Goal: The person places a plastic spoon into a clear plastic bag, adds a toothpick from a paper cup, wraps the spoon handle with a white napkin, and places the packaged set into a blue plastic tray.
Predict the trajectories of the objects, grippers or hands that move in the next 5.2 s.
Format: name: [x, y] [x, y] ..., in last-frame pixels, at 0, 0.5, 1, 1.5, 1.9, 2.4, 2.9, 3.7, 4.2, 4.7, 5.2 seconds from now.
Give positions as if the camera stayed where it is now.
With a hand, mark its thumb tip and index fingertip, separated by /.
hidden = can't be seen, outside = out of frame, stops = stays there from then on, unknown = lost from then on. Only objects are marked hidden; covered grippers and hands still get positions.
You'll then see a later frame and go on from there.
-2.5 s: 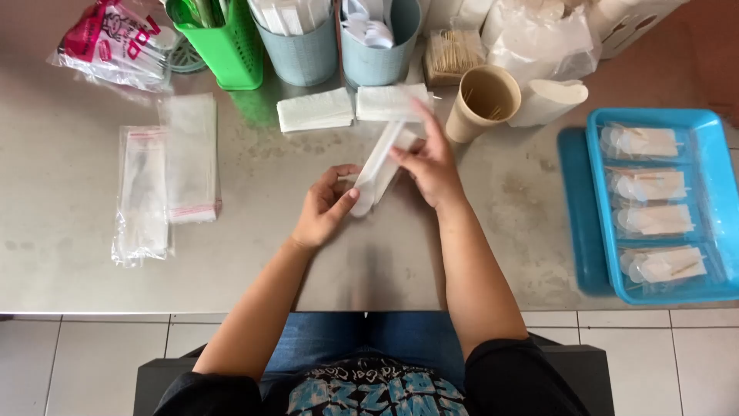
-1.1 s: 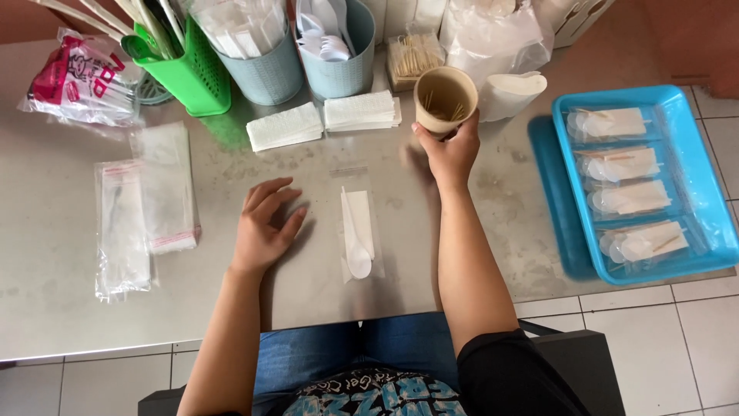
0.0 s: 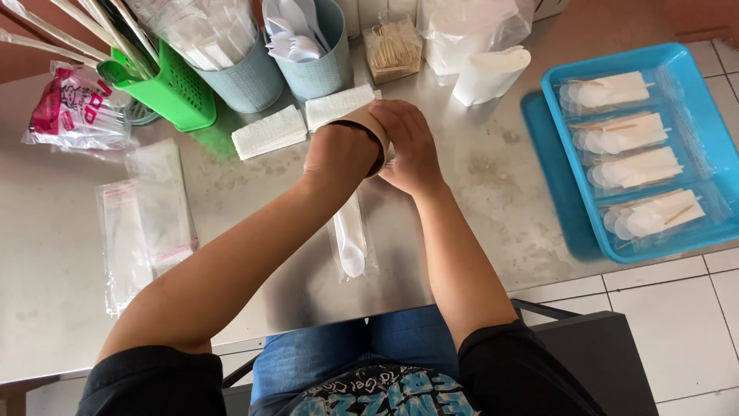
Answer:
clear packet with spoon and napkin: [350, 233] [350, 233] [350, 233] [350, 233] [350, 233] [350, 233] [346, 226] [311, 175] [312, 134] stops
brown paper cup: [367, 139] [374, 137] [396, 103] [428, 83] [425, 73] stops
wooden toothpick: hidden hidden [328, 119] [268, 169] [257, 180] [266, 181] [258, 172] [211, 180] [228, 158] [248, 151] [270, 142]
left hand: [351, 147]/[358, 163] [337, 140]/[341, 139] [314, 145]/[331, 155] [268, 192]/[278, 197] [255, 200]/[264, 201] [263, 201]/[270, 204] [258, 191]/[267, 193] [219, 196]/[233, 196] [217, 176]/[214, 182] [160, 141]/[182, 131] [204, 118]/[221, 131]
right hand: [355, 139]/[369, 111] [361, 137]/[380, 107] [379, 130]/[414, 81] [404, 113]/[448, 80] [404, 107]/[443, 84] [340, 150]/[345, 142] [345, 266]/[367, 236] [337, 213]/[344, 184] [346, 159]/[346, 147] [348, 159]/[352, 156] [348, 161]/[353, 157]

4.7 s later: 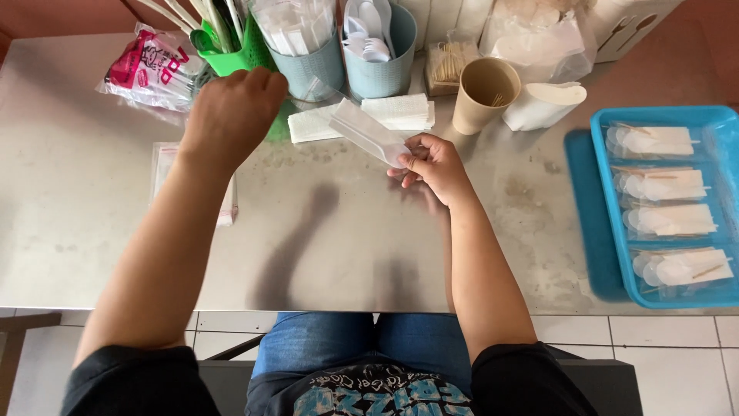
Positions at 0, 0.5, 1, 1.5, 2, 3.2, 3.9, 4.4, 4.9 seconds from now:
clear packet with spoon and napkin: [364, 128] [365, 133] [387, 112] [410, 80] [464, 75] outside [689, 216] [690, 224] [685, 222]
wooden toothpick: [312, 131] [336, 126] [366, 111] [395, 88] hidden hidden hidden hidden hidden
left hand: [237, 108]/[259, 102] [282, 94]/[297, 107] [333, 76]/[344, 80] [364, 70]/[364, 40] [351, 205]/[350, 200] [337, 203]/[341, 199] [337, 206]/[341, 202] stops
right hand: [399, 157]/[404, 155] [399, 159]/[405, 156] [412, 145]/[419, 141] [428, 131]/[432, 122] [468, 119]/[472, 113] [720, 240]/outside [648, 226]/[687, 229] [661, 226]/[671, 237] [653, 228]/[664, 237]

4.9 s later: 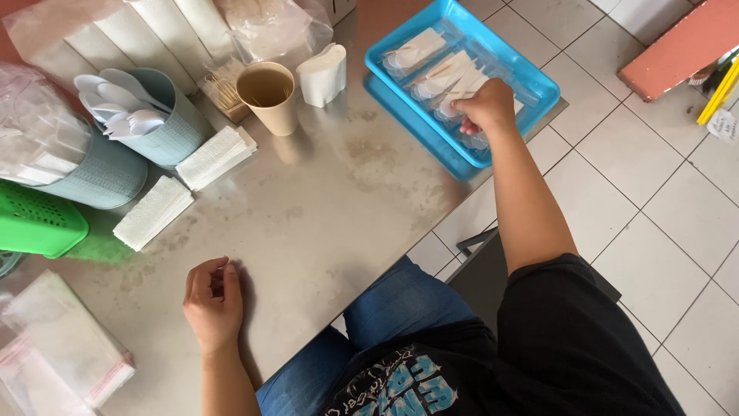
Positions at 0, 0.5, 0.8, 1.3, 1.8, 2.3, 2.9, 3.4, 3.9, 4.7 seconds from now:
clear plastic bag: hidden hidden hidden hidden hidden hidden [53, 384] [45, 387] [20, 373] [195, 235]
left hand: [224, 271]/[226, 265] [224, 267]/[220, 264] [215, 267]/[213, 263] [212, 261]/[210, 259] [166, 290]/[163, 284] [74, 361]/[50, 388] [79, 380]/[64, 384] [64, 375]/[83, 394] [31, 392]/[44, 384] [173, 240]/[166, 255]
right hand: [452, 107]/[464, 109] [372, 96]/[387, 99] [267, 164]/[277, 156] [270, 188]/[266, 185] [272, 171]/[274, 166] [275, 171]/[279, 169] [270, 175]/[274, 177] [270, 172]/[274, 174] [272, 171]/[275, 172] [274, 167]/[276, 165]

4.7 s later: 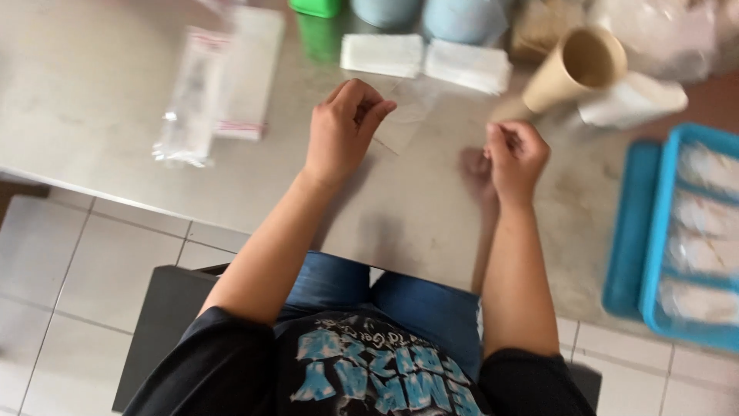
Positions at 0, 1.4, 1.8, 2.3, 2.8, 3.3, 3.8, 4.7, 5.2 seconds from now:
clear plastic bag: [406, 116] [442, 168] [437, 166] [429, 174] stops
white plastic spoon: hidden hidden hidden hidden hidden outside outside [433, 269] [427, 251]
left hand: [394, 103]/[375, 106] [415, 221]/[426, 174] [410, 223]/[426, 175] [399, 231]/[415, 180] [396, 228]/[412, 178] [395, 228]/[410, 178] [395, 232]/[414, 180] [402, 232]/[415, 181] [404, 232]/[416, 182]
right hand: [492, 127]/[495, 128] [450, 149]/[458, 138] [457, 142]/[465, 131] [498, 76]/[508, 70] outside outside outside [436, 284]/[434, 270] [429, 269]/[427, 254]

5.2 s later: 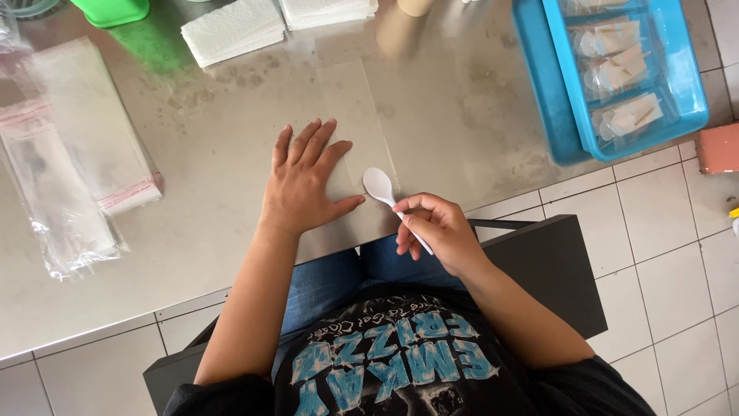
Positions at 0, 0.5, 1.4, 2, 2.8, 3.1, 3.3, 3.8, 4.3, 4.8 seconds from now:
clear plastic bag: [356, 132] [324, 174] [349, 141] [352, 148] [343, 101] [342, 106] [346, 122] [351, 132] stops
white plastic spoon: [395, 206] [396, 184] [336, 82] [334, 122] [340, 100] [341, 117] [349, 135] [357, 144] [355, 151] [355, 151]
left hand: [363, 200]/[348, 147] [362, 165]/[360, 147] [319, 87]/[337, 100] [307, 77]/[327, 99] [333, 96]/[351, 102] [338, 97]/[354, 106] [345, 119]/[297, 63] [373, 147]/[316, 73] [373, 154]/[315, 86] [221, 68]/[216, 37]
right hand: [406, 220]/[396, 208] [412, 197]/[409, 193] [322, 41]/outside [313, 96]/[305, 61] [322, 52]/[329, 28] [323, 57]/[328, 47] [319, 81]/[326, 73] [324, 98]/[329, 72] [339, 60]/[341, 44] [347, 53]/[348, 43]

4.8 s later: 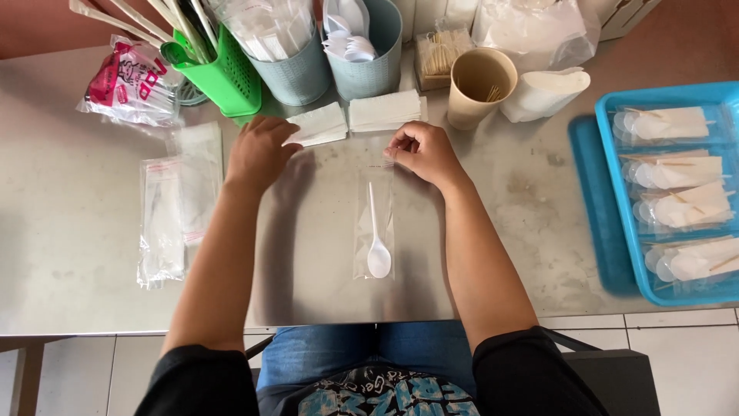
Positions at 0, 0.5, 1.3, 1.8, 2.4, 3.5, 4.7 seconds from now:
clear plastic bag: [374, 222] [374, 222] [374, 222] [374, 222] [376, 225] [337, 174] [333, 160]
white plastic spoon: [375, 235] [375, 235] [375, 235] [375, 235] [375, 225] [330, 180] [329, 162]
folded white napkin: [315, 122] [316, 124] [332, 119] [382, 140] [404, 124] [403, 139] [361, 151]
left hand: [295, 150]/[297, 130] [295, 139]/[295, 135] [308, 116]/[313, 113] [361, 154]/[346, 120] [351, 247]/[343, 246] [300, 202]/[288, 174] [290, 162]/[303, 167]
right hand: [389, 154]/[392, 147] [390, 155]/[392, 148] [382, 149]/[389, 135] [394, 145]/[394, 133] [416, 126]/[418, 120] [422, 138]/[416, 131] [383, 149]/[385, 142]

